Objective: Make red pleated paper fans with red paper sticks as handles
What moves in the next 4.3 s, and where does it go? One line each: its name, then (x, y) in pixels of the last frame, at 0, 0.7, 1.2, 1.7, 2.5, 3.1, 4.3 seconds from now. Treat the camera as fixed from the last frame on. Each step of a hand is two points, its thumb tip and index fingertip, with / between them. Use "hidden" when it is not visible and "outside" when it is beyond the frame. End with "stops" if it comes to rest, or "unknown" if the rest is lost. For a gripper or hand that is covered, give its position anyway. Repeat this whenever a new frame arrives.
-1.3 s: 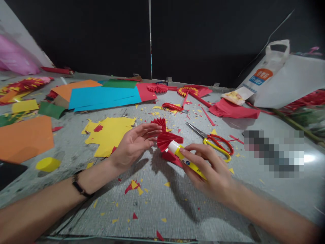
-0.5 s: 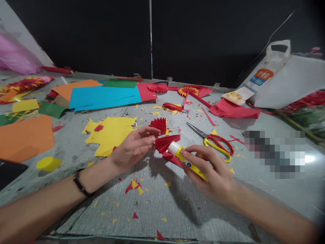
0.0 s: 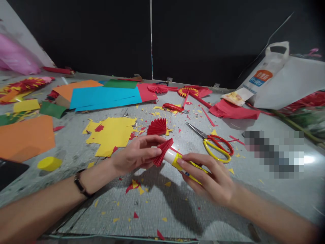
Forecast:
yellow glue stick: (185, 167) (186, 165) (185, 164) (185, 164) (195, 150) (192, 154) (193, 151)
red pleated paper fan: (162, 152) (163, 149) (164, 151) (165, 149) (166, 145) (164, 148) (167, 146)
left hand: (165, 150)/(167, 143) (164, 161)/(173, 147) (166, 160)/(175, 150) (162, 157)/(176, 152) (160, 152)/(169, 156) (163, 157)/(171, 141) (165, 151)/(176, 144)
right hand: (189, 169)/(181, 163) (188, 165)/(180, 159) (188, 164)/(180, 157) (187, 165)/(177, 157) (194, 151)/(189, 144) (191, 155)/(184, 147) (193, 153)/(186, 144)

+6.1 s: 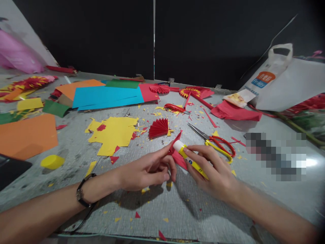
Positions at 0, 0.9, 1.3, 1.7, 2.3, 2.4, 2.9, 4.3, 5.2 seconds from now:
yellow glue stick: (191, 159) (189, 165) (187, 165) (189, 164) (198, 151) (197, 152) (190, 159) (191, 161) (210, 139)
red pleated paper fan: (173, 144) (174, 145) (173, 144) (173, 143) (171, 144) (170, 144) (169, 145) (167, 154) (164, 144)
left hand: (174, 175)/(184, 145) (170, 150)/(173, 159) (168, 150)/(172, 159) (166, 148)/(168, 158) (165, 150)/(172, 141) (167, 153)/(174, 144) (168, 150)/(170, 154) (165, 158)/(177, 144) (165, 149)/(171, 142)
right hand: (191, 160)/(184, 153) (191, 165)/(183, 158) (191, 165)/(183, 159) (192, 164)/(184, 157) (197, 152)/(191, 144) (196, 154)/(190, 145) (193, 160)/(185, 154) (193, 164)/(186, 156) (203, 144)/(207, 134)

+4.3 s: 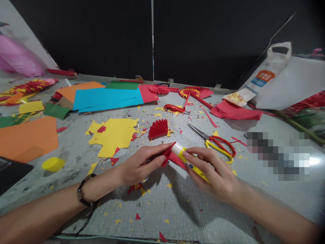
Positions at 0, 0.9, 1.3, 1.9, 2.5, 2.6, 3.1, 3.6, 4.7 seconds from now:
yellow glue stick: (191, 162) (210, 140) (199, 130) (201, 134) (204, 131) stops
red pleated paper fan: (167, 155) (164, 145) (166, 145) (167, 143) (155, 130) (153, 131) (161, 150) (163, 167) (163, 169)
red pleated paper fan: (158, 129) (158, 129) (158, 129) (158, 129) (158, 129) (158, 129) (159, 127) (184, 143) (181, 150)
left hand: (165, 159)/(177, 145) (165, 150)/(171, 143) (166, 146)/(170, 142) (163, 145)/(168, 142) (148, 132)/(151, 128) (148, 134)/(148, 131) (151, 154)/(156, 150) (169, 172)/(163, 167) (165, 168)/(168, 172)
right hand: (193, 164)/(185, 157) (203, 145)/(206, 135) (197, 134)/(195, 130) (193, 138)/(201, 132) (191, 148)/(183, 141) (178, 143)/(168, 137) (166, 134)/(169, 135) (187, 147)/(193, 152) (185, 157)/(182, 151)

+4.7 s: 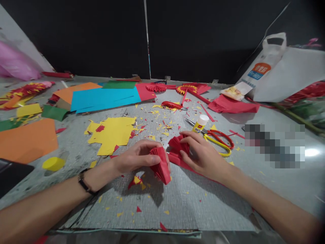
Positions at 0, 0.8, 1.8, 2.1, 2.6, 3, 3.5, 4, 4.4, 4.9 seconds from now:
red pleated paper fan: (160, 163) (160, 154) (160, 150) (160, 148) (159, 148) (158, 149) (152, 142) (153, 142) (155, 143) (158, 149)
red pleated paper fan: (178, 144) (177, 147) (177, 148) (177, 147) (180, 139) (185, 139) (185, 137) (183, 142) (189, 145) (190, 146)
left hand: (162, 161)/(166, 166) (170, 155)/(165, 155) (170, 156)/(164, 154) (170, 155)/(166, 153) (169, 156)/(165, 156) (168, 155)/(164, 155) (160, 147)/(159, 147) (163, 144)/(159, 148) (165, 147)/(161, 149) (168, 155)/(166, 154)
right hand: (183, 151)/(180, 146) (176, 159)/(179, 141) (183, 157)/(177, 139) (183, 152)/(176, 138) (180, 146)/(182, 145) (182, 144)/(185, 140) (182, 144)/(187, 139) (181, 148)/(182, 149) (181, 150)/(186, 150) (182, 152)/(185, 144)

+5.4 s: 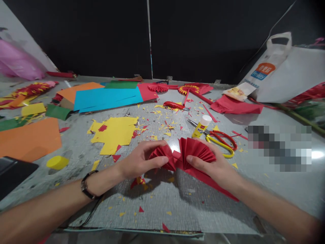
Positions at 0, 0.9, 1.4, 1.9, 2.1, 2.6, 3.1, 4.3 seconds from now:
red pleated paper fan: (164, 155) (166, 157) (166, 159) stops
red pleated paper fan: (195, 152) (193, 157) (191, 160) (190, 162) (189, 164) (190, 165) (190, 166) (189, 161)
left hand: (172, 160)/(171, 162) (172, 160)/(169, 162) (174, 164)/(168, 167) (175, 167)/(172, 170) (176, 169)/(172, 173) (175, 171)/(171, 174) (176, 172)/(174, 174) (172, 170)/(170, 162)
right hand: (185, 154)/(188, 146) (180, 162)/(186, 160) (178, 165)/(180, 161) (177, 168)/(178, 164) (177, 170)/(178, 166) (177, 171)/(179, 168) (179, 172)/(179, 169) (175, 169)/(178, 163)

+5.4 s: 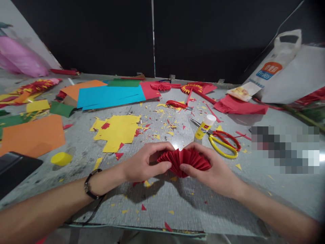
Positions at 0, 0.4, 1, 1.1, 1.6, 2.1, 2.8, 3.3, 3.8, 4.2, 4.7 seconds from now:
red pleated paper fan: (170, 159) (172, 161) (176, 160) (178, 159) (184, 169) (183, 159) stops
red pleated paper fan: (193, 160) (194, 161) (189, 159) (189, 158) (189, 166) (189, 157) stops
left hand: (174, 168)/(176, 161) (169, 170)/(178, 158) (176, 167)/(177, 162) (176, 166)/(178, 161) (179, 169)/(180, 162) (177, 164)/(177, 157) (177, 166)/(179, 155) (175, 158)/(178, 159) (177, 163)/(179, 163) (177, 164)/(175, 166) (176, 159)/(177, 163)
right hand: (179, 166)/(182, 159) (178, 168)/(182, 162) (176, 171)/(180, 155) (178, 168)/(180, 153) (189, 182)/(177, 144) (179, 163)/(176, 156) (180, 161)/(177, 159) (179, 164)/(177, 154) (182, 163)/(176, 158) (182, 163)/(175, 158) (179, 165)/(175, 155)

